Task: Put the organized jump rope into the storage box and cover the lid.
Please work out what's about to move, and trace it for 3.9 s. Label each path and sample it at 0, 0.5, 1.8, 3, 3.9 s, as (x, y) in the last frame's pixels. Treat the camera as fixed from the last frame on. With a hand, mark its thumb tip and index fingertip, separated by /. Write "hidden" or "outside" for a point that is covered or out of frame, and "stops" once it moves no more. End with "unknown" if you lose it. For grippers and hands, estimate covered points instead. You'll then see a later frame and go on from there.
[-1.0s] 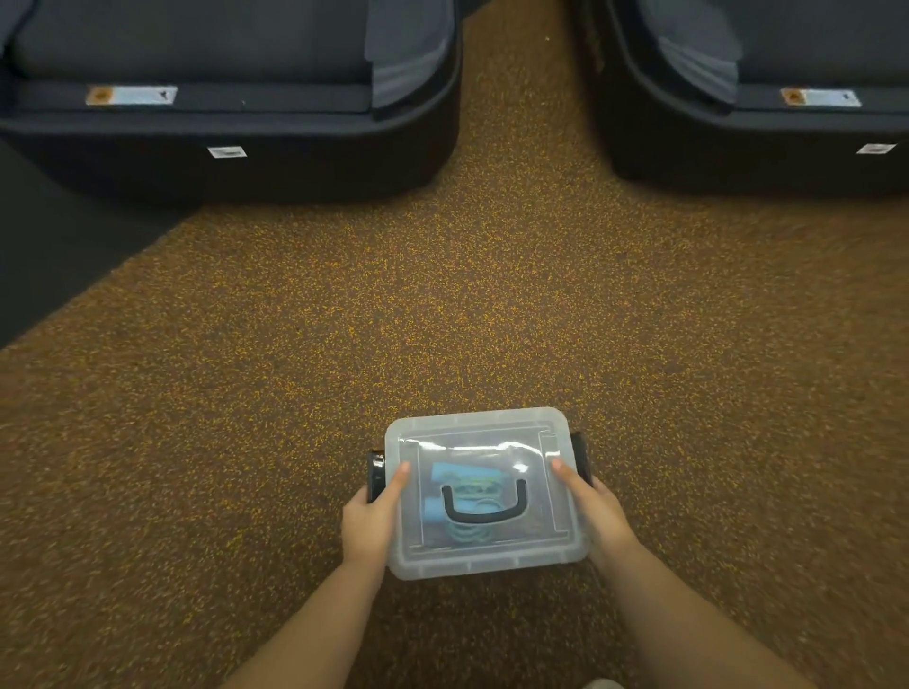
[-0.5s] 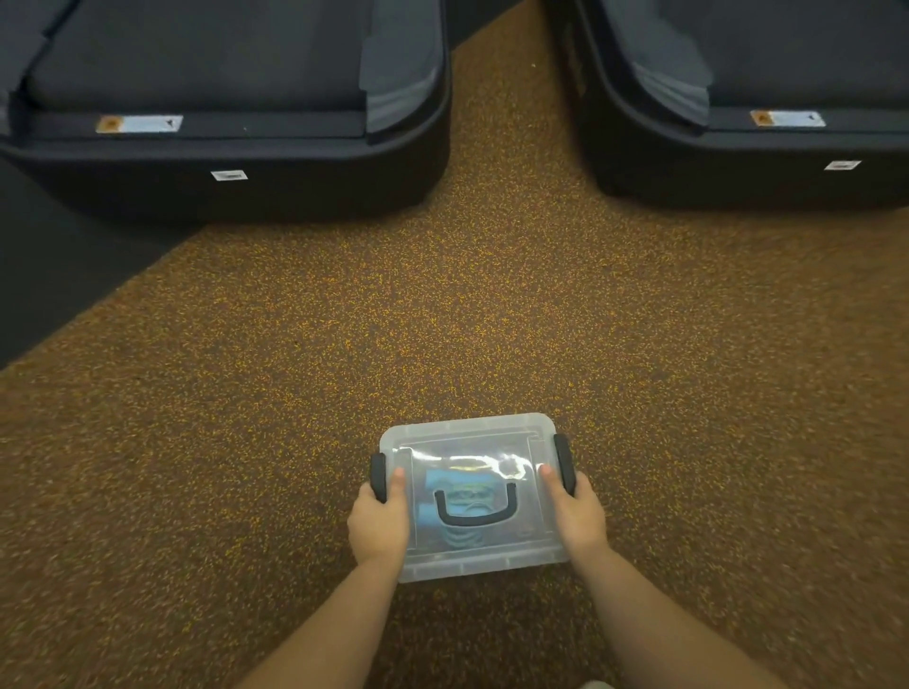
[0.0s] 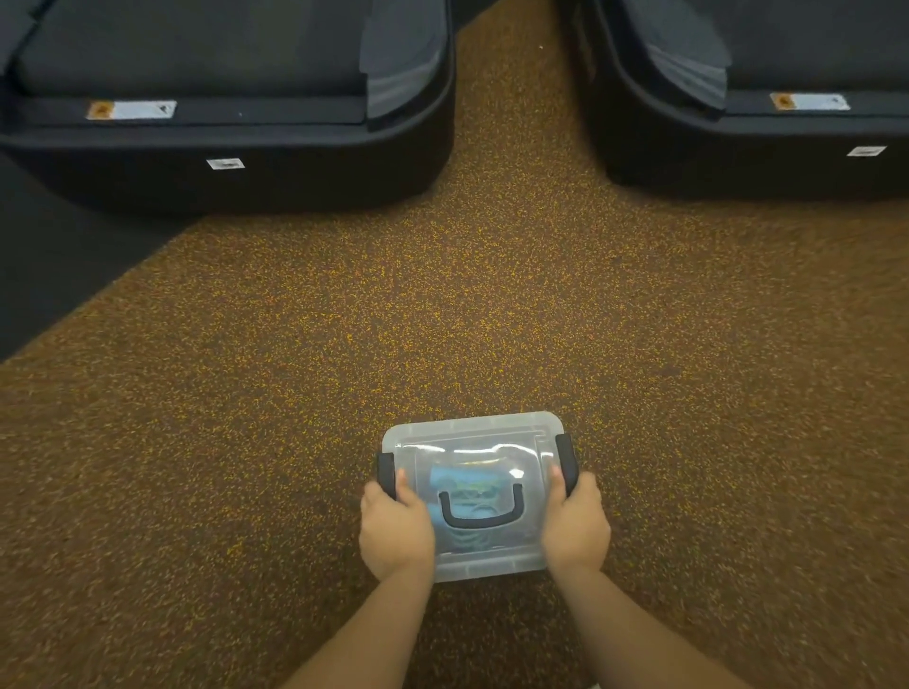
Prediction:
clear lidded storage box with blue jump rope: (479, 496) (478, 497) (477, 366) (464, 309) (464, 311)
left hand: (395, 474)/(378, 488) (397, 478)/(383, 496) (397, 339)/(378, 358) (401, 279)/(379, 296) (399, 284)/(379, 297)
right hand: (557, 467)/(562, 489) (564, 472)/(572, 492) (563, 348)/(566, 369) (534, 290)/(544, 308) (532, 288)/(546, 304)

